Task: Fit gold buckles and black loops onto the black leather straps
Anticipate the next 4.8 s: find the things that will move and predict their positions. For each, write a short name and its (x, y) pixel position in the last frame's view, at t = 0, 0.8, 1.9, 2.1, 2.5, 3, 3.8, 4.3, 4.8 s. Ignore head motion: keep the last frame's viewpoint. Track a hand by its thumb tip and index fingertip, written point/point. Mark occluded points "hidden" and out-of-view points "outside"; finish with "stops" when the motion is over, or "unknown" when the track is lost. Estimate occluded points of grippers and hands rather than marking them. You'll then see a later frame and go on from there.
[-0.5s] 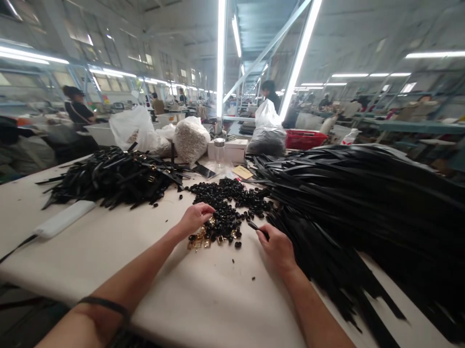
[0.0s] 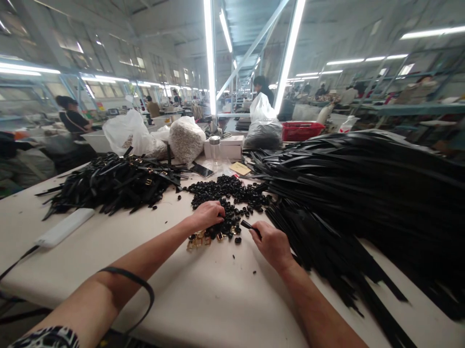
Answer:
short black leather strap: (254, 230) (241, 241) (238, 250) (238, 252) (242, 248) (247, 240) stops
small black loop: (222, 215) (225, 232) (226, 238) (225, 246) (231, 240) hidden hidden hidden hidden
left hand: (222, 219)/(224, 219) (225, 228)/(220, 232) (226, 237)/(226, 236) (226, 237)/(228, 238) (230, 242)/(231, 237) (199, 214)/(198, 212) (212, 222)/(215, 218) (207, 224)/(209, 223) (208, 229)/(213, 229)
right hand: (253, 229)/(254, 232) (238, 240)/(237, 243) unknown

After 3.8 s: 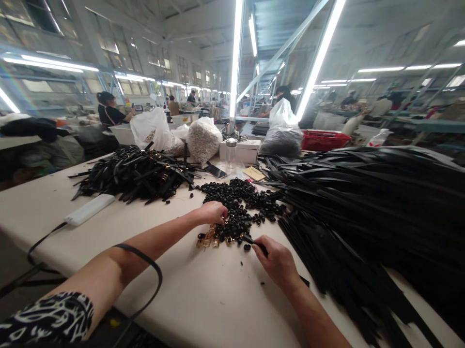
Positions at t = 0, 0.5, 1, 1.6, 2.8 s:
gold buckle: hidden hidden hidden (222, 229) (248, 236)
left hand: (223, 224)/(225, 221) (217, 226)/(219, 225) (218, 231)/(223, 231) (221, 230)/(222, 231) (247, 232)/(246, 228)

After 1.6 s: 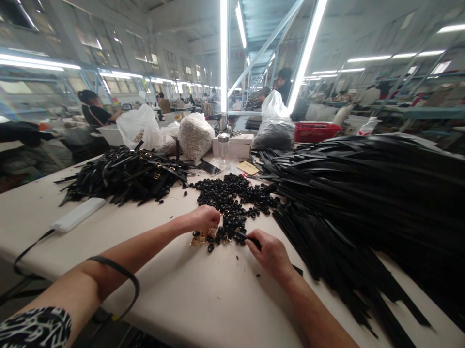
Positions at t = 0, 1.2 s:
gold buckle: (217, 225) (242, 230)
left hand: (215, 226)/(216, 227) (240, 226)/(240, 222)

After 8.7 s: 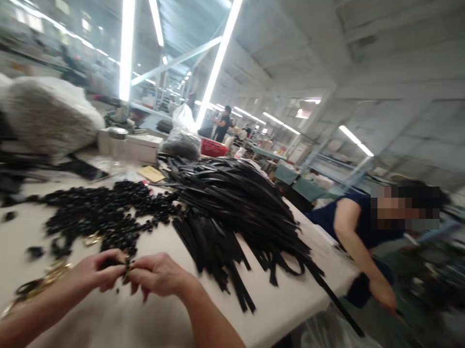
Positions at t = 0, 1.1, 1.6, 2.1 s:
short black leather strap: (125, 270) (103, 317) (111, 293) (131, 260)
gold buckle: (127, 267) (107, 300) (108, 292) (112, 283)
left hand: (131, 279)/(116, 291) (110, 302)/(103, 303) (104, 301)/(105, 302) (115, 284)/(113, 287)
right hand: (118, 305)/(108, 316) (108, 305)/(105, 328) (125, 285)/(126, 288) (110, 288)/(104, 283)

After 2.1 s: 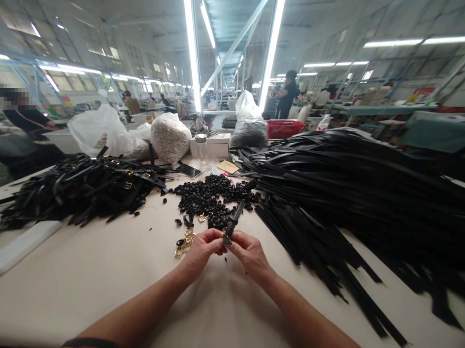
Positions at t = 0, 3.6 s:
short black leather strap: (234, 223) (231, 214)
left hand: (228, 239)/(227, 241) (32, 141)/(97, 151)
right hand: (226, 241)/(221, 236) (236, 233)/(236, 240)

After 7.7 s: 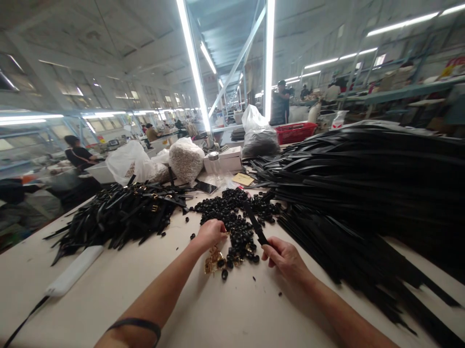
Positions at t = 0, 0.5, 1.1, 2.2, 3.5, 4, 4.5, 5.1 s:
gold buckle: (226, 235) (222, 238) (252, 235) (265, 247) (258, 243) (261, 253) (265, 249) (264, 245)
left hand: (224, 236)/(225, 235) (225, 238)/(224, 237) (250, 230)/(248, 233) (263, 249)/(263, 250) (264, 245)/(258, 241) (260, 240)/(258, 241) (266, 244)/(261, 245) (267, 243)/(261, 237)
right hand: (263, 245)/(265, 254) (262, 246)/(265, 255) (262, 246)/(263, 253) (264, 246)/(263, 251) (261, 254)/(258, 253) (262, 251)/(263, 256) (266, 248)/(267, 252) (269, 246)/(271, 249)

